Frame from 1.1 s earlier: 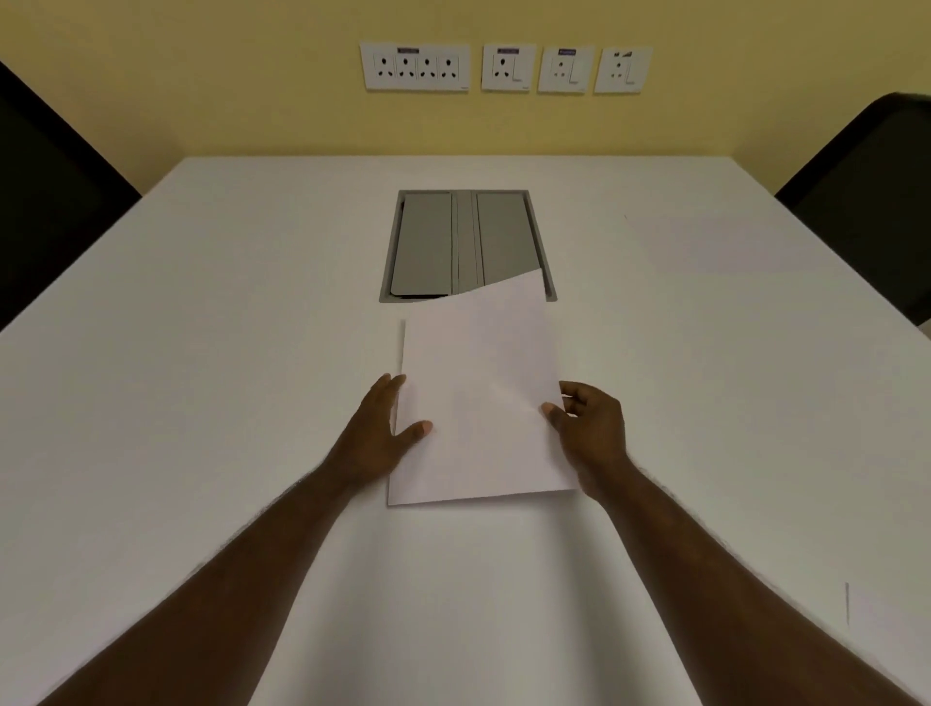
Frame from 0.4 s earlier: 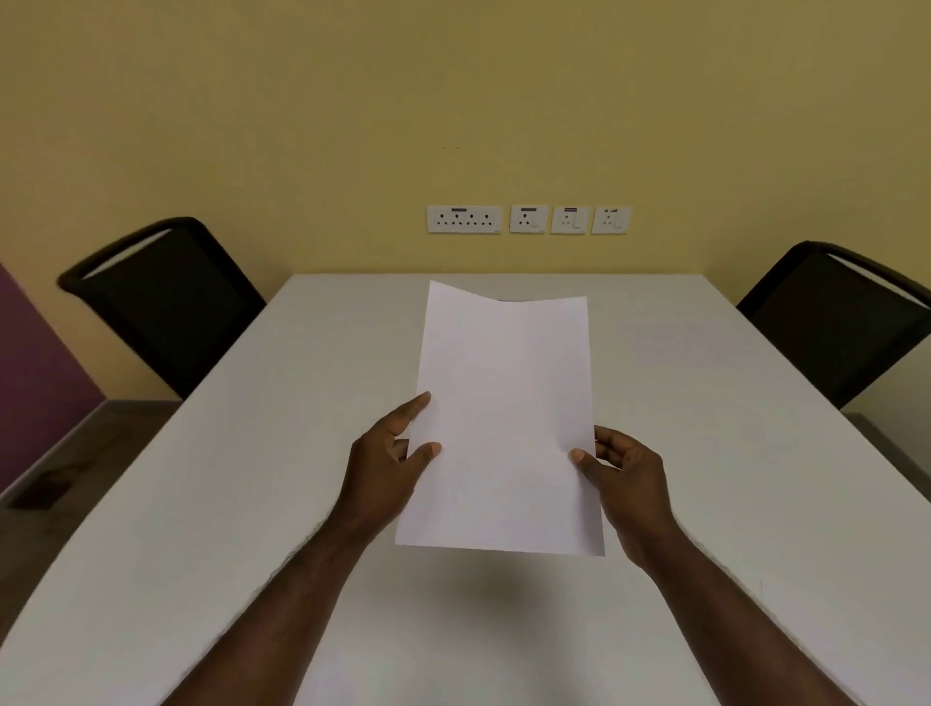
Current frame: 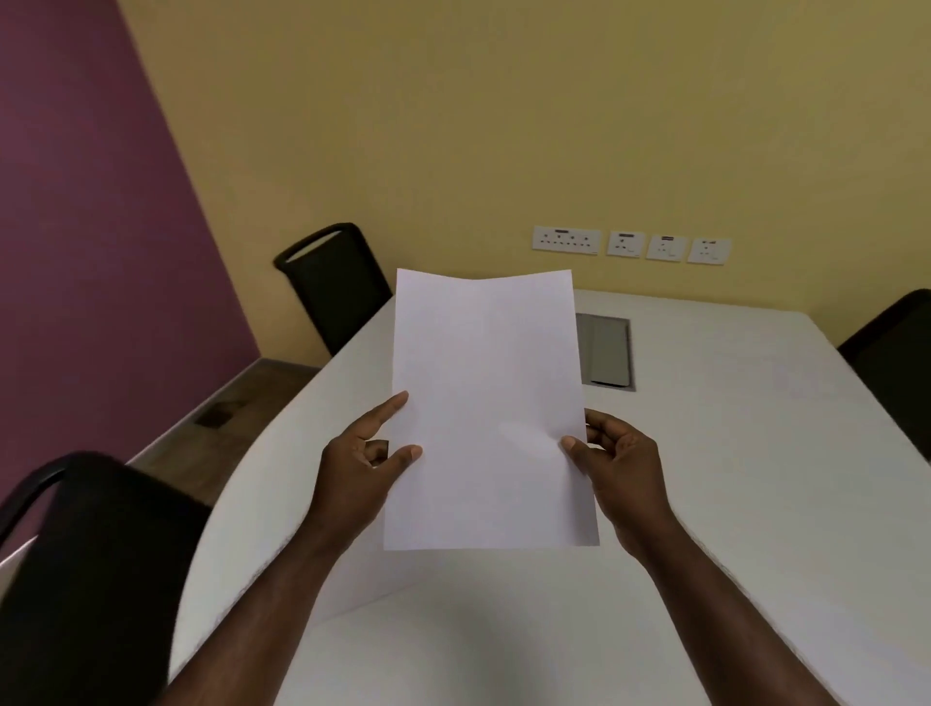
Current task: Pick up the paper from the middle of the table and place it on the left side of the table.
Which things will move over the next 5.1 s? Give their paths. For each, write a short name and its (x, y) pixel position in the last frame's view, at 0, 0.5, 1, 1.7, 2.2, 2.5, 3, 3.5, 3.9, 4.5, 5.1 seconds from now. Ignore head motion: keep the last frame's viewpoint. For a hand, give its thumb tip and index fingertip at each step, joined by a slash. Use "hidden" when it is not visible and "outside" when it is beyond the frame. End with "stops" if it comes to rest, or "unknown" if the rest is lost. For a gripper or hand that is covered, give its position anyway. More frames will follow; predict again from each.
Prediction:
white sheet of paper: (489, 410) (149, 644) outside outside outside outside (57, 302) (171, 244) (223, 209) (314, 198) (381, 223)
left hand: (415, 449)/(405, 395) outside unknown
right hand: (564, 444)/(567, 414) (306, 616)/(291, 572) outside outside outside outside (87, 324)/(101, 313) (193, 259)/(204, 250) (238, 226)/(245, 216) (316, 221)/(324, 213) (365, 245)/(374, 239)

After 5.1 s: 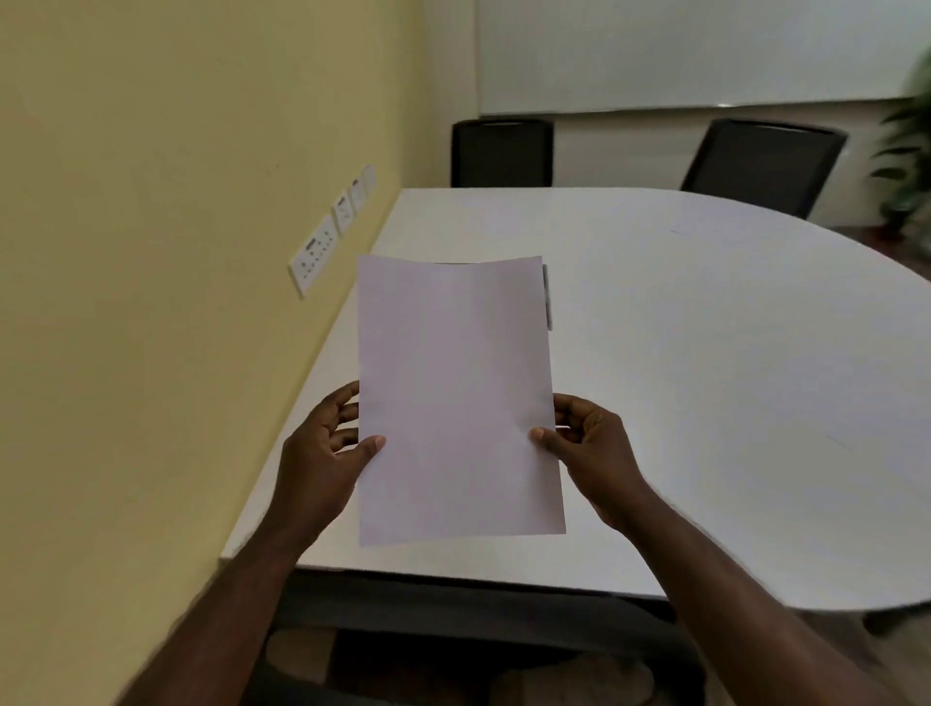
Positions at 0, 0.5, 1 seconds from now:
white sheet of paper: (457, 397) (459, 418) (467, 451)
left hand: (382, 440)/(371, 383) (412, 437)/(408, 395) (424, 461)/(420, 418)
right hand: (534, 434)/(532, 401) (508, 436)/(513, 411) (509, 466)/(513, 441)

